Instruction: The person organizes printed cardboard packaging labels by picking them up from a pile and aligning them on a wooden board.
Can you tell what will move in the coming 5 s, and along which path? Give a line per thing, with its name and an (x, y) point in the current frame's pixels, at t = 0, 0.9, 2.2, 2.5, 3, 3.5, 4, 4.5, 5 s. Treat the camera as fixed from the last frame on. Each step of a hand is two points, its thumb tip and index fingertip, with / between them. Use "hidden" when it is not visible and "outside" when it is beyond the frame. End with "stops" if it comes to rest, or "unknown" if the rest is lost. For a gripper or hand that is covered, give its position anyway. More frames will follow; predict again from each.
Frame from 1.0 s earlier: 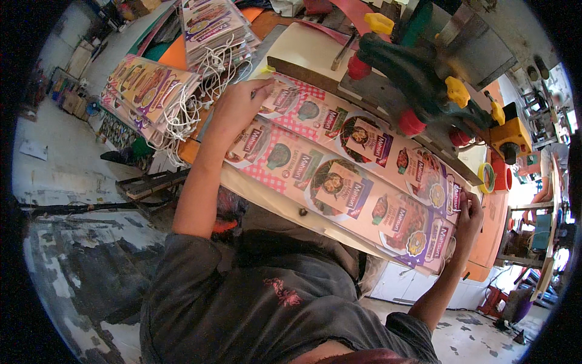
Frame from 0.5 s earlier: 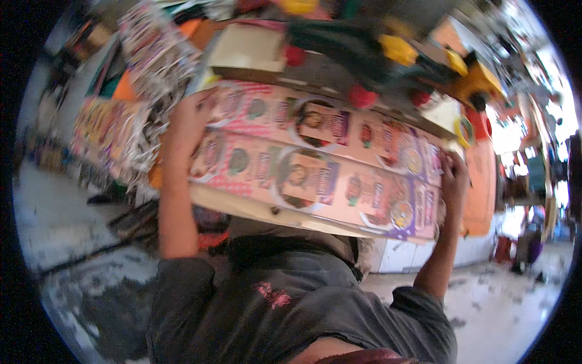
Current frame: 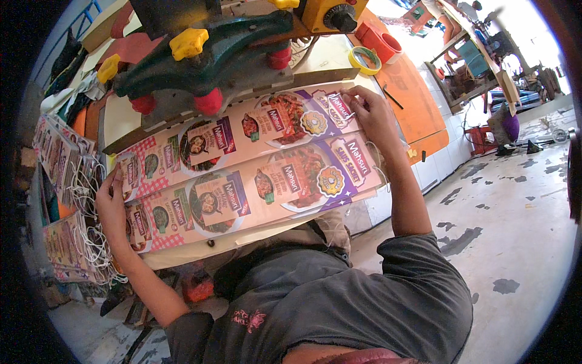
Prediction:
left hand: (115, 175)/(113, 165) (121, 187)/(119, 172) stops
right hand: (347, 99)/(348, 95) (359, 115)/(353, 107) stops

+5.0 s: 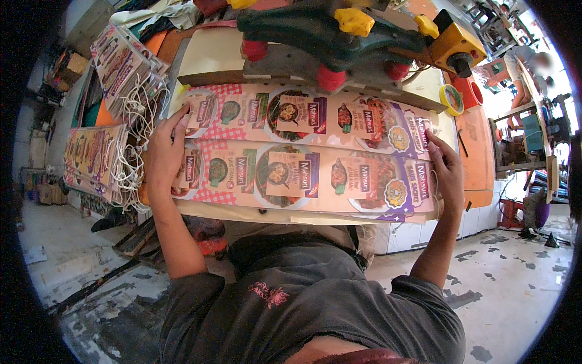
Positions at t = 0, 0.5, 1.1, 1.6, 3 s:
left hand: (183, 119)/(186, 104) (182, 118)/(187, 104) (175, 119)/(172, 103) (164, 126)/(178, 111) (173, 127)/(179, 116)
right hand: (432, 146)/(429, 134) (432, 145)/(428, 134) (444, 144)/(439, 131) (451, 137)/(435, 124) (444, 144)/(439, 123)

